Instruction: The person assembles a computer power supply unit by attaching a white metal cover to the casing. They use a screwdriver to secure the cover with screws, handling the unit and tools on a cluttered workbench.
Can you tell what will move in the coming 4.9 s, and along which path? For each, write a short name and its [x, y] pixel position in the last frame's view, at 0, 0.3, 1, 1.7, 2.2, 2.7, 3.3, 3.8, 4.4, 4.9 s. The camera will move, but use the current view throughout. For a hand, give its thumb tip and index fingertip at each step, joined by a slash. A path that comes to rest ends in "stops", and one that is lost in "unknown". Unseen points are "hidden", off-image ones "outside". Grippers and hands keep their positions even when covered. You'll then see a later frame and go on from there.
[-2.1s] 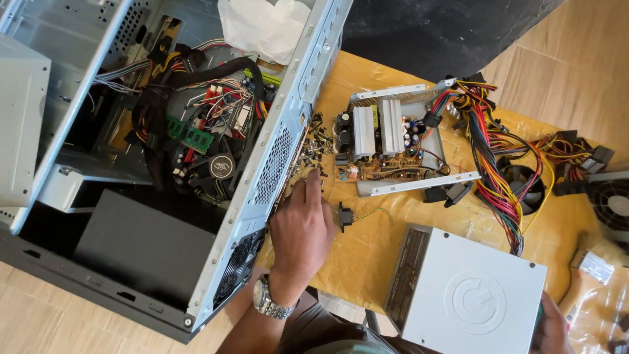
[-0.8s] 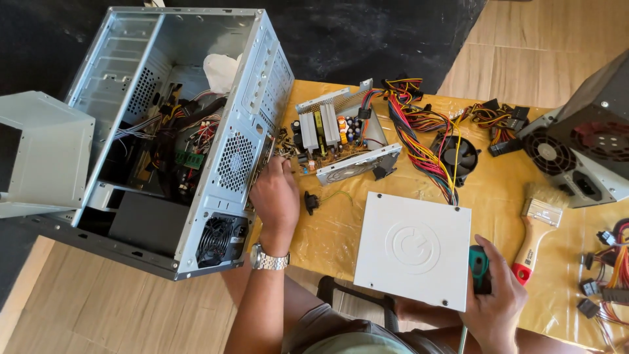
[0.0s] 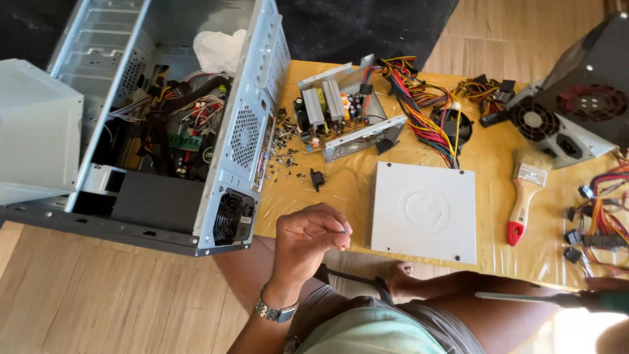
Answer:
green-handled screwdriver: [580, 299] [552, 331] [538, 322] [504, 262] [490, 255] [420, 257] [418, 217] [421, 215] [446, 221] [443, 219]
small screw: [346, 232] [387, 267] [394, 281] [384, 248] [384, 247] [375, 245] hidden hidden hidden hidden
left hand: [348, 240]/[342, 232] [392, 272]/[386, 269] [398, 288]/[394, 278] [391, 264]/[382, 241] [382, 253]/[380, 241] [389, 265]/[391, 241] [401, 250]/[405, 243] [400, 248]/[406, 244] [404, 249]/[396, 251] [400, 251]/[418, 242]
right hand: outside/[601, 267] outside/[598, 319] outside [546, 272]/[596, 254] [514, 263]/[578, 238] [378, 265]/[453, 237] [415, 244]/[426, 198] [410, 249]/[419, 197] [405, 248]/[414, 214] [404, 247]/[407, 217]

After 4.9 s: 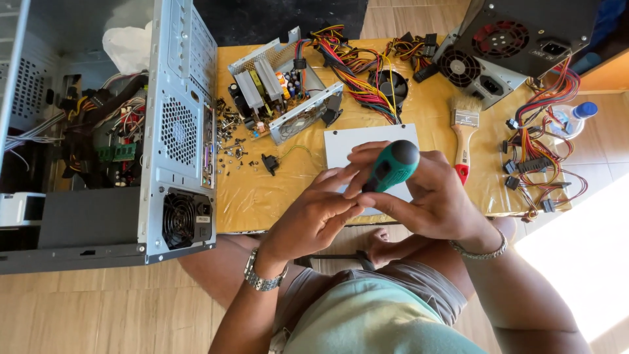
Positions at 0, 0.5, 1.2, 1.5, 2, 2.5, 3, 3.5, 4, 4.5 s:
green-handled screwdriver: [388, 171] [392, 183] [375, 164] [338, 162] [374, 191] [550, 215] [476, 182] [462, 168] [475, 165] [482, 168]
left hand: [360, 214]/[374, 201] [362, 214]/[368, 209] [355, 222]/[357, 191] [352, 221]/[352, 193] [352, 220]/[351, 193] [356, 224]/[356, 199] [361, 220]/[365, 206] [422, 220]/[407, 192] [438, 205]/[426, 177] [353, 173]/[314, 154]
right hand: [358, 206]/[356, 177] [359, 211]/[363, 180] [363, 199]/[364, 160] [349, 211]/[362, 181] [347, 206]/[387, 195] [451, 158]/[472, 157] [441, 179]/[446, 163] [425, 194]/[429, 159] [427, 198]/[431, 161] [434, 200]/[433, 162]

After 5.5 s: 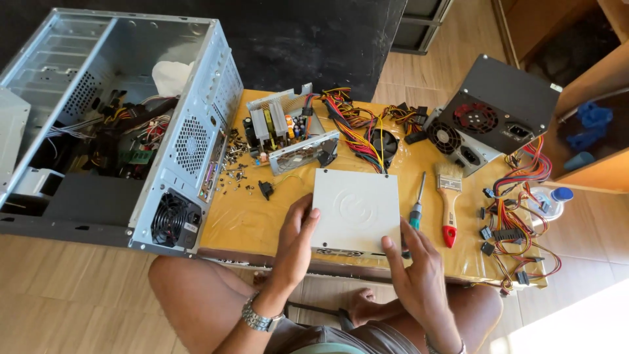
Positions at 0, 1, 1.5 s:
white power supply unit: [356, 212] [359, 224] [354, 232]
left hand: [318, 212]/[319, 192] [370, 254]/[358, 192] [382, 291]/[327, 207]
right hand: [391, 242]/[400, 218] [366, 261]/[370, 235] [382, 265]/[392, 224]

